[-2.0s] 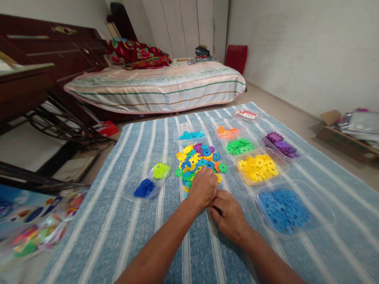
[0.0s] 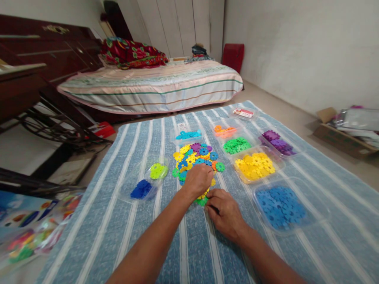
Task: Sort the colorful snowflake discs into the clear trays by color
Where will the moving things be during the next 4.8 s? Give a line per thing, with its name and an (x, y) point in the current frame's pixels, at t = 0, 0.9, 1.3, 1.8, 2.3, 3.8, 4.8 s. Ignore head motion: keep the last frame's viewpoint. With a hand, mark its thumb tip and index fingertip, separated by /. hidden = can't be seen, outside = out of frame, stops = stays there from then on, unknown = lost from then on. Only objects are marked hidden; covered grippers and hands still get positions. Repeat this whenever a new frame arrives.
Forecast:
left hand: (212, 173)/(211, 180) (207, 171)/(208, 175) (204, 181)/(201, 182) (206, 183)/(204, 185) (204, 183)/(205, 186) (212, 172)/(210, 174) (228, 161)/(227, 160)

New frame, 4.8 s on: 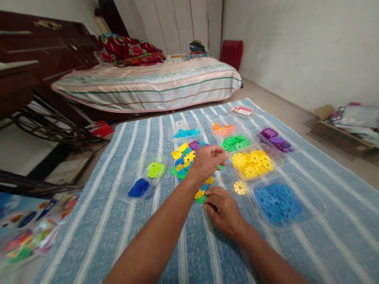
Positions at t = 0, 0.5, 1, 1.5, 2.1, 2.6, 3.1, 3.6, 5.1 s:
yellow snowflake disc: (210, 180) (224, 172) (241, 162) hidden hidden hidden hidden hidden hidden
left hand: (226, 159)/(225, 158) (209, 180)/(210, 181) (234, 162)/(234, 161) (236, 188)/(234, 185) (234, 190)/(232, 188) (230, 162)/(231, 164) (196, 184)/(197, 188) (182, 186)/(185, 186) (184, 186)/(180, 176)
right hand: (207, 205)/(204, 207) (207, 204)/(203, 207) (207, 204)/(203, 207) (210, 206)/(205, 208) (208, 206)/(205, 210) (207, 205)/(203, 208) (209, 199)/(204, 196) (205, 200)/(202, 194) (186, 132)/(191, 141)

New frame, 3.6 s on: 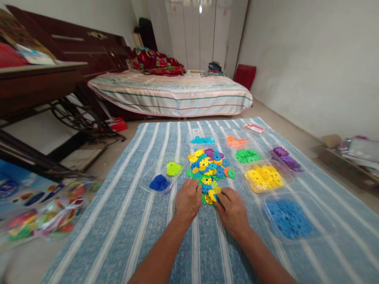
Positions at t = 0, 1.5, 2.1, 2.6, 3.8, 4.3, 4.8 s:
pile of mixed-color snowflake discs: (209, 171) (209, 171) (209, 171) (209, 171) (209, 171) (207, 176) (203, 186)
purple square toothed piece: (210, 152) (210, 152) (210, 152) (210, 152) (210, 152) (207, 154) (199, 180)
left hand: (198, 185)/(200, 186) (198, 186)/(195, 177) (200, 185)/(196, 175) (199, 185)/(197, 176) (199, 186)/(197, 178) (198, 186)/(194, 175) (196, 181)/(192, 174)
right hand: (218, 202)/(215, 196) (209, 137)/(210, 146) (218, 194)/(218, 191) (248, 178)/(250, 175) (250, 178)/(252, 170) (204, 160)/(210, 154) (202, 195)/(202, 185)

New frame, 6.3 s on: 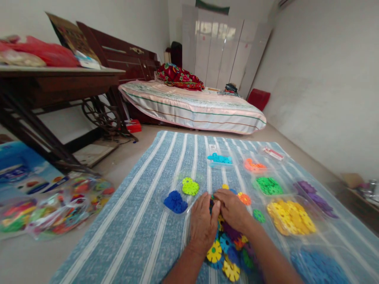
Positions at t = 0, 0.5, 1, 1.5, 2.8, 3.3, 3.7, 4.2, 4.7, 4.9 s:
pile of mixed-color snowflake discs: (227, 235) (229, 230) (233, 233) stops
purple square toothed piece: (232, 230) (232, 230) (232, 230) (235, 256) (238, 236) (311, 192) (317, 190) hidden hidden hidden
blue snowflake disc: hidden hidden hidden hidden hidden (239, 213) (239, 213) (248, 216) (252, 219) (296, 231)
left hand: (216, 205)/(212, 195) (221, 208)/(217, 196) (227, 214)/(225, 199) (227, 214)/(226, 200) (224, 211)/(224, 201) (224, 212)/(223, 201) (224, 211)/(224, 201) (225, 212)/(225, 203) stops
right hand: (218, 200)/(215, 201) (234, 210)/(232, 203) (253, 245)/(248, 231) (245, 257)/(242, 250) (238, 241)/(236, 235) (314, 192)/(312, 194) (308, 209)/(305, 209) (250, 218)/(249, 218) (256, 215)/(256, 222) (305, 232)/(301, 235)

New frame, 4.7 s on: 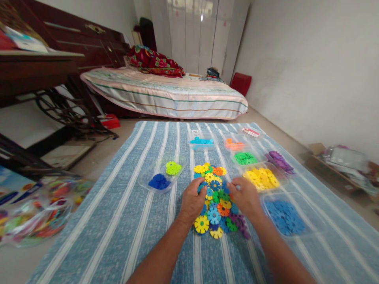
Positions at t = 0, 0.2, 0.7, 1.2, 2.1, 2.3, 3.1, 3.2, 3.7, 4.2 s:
purple cross-shaped piece: (242, 224) (242, 224) (242, 224) (242, 224) (237, 220) (245, 216) (275, 163) (278, 159) (276, 157) hidden
blue snowflake disc: (228, 187) (259, 189) hidden hidden hidden hidden hidden hidden hidden hidden
large light blue snowflake disc: hidden hidden (216, 186) (225, 187) (279, 209) stops
right hand: (230, 183)/(231, 189) (264, 187)/(263, 191) (220, 187)/(221, 186) (228, 184)/(227, 188) (243, 228)/(236, 224) (248, 217)/(241, 211) unknown

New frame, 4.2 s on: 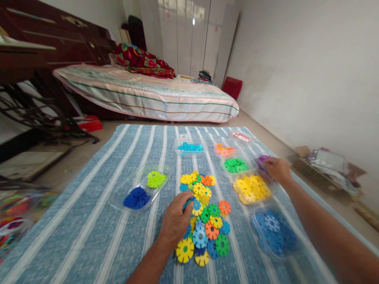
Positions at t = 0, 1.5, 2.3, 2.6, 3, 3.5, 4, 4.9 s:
turquoise snowflake disc: (188, 204) (187, 206) (279, 215) (270, 216) (211, 197) hidden hidden hidden
large yellow snowflake disc: hidden hidden (199, 210) (198, 211) (195, 209) (190, 203) (194, 201) (203, 207)
left hand: (191, 203)/(194, 197) (190, 205)/(194, 203) (191, 204)/(195, 203) (200, 212)/(198, 201) (195, 211)/(196, 205) (191, 204)/(191, 200) (194, 204)/(191, 208) (194, 205)/(194, 205)

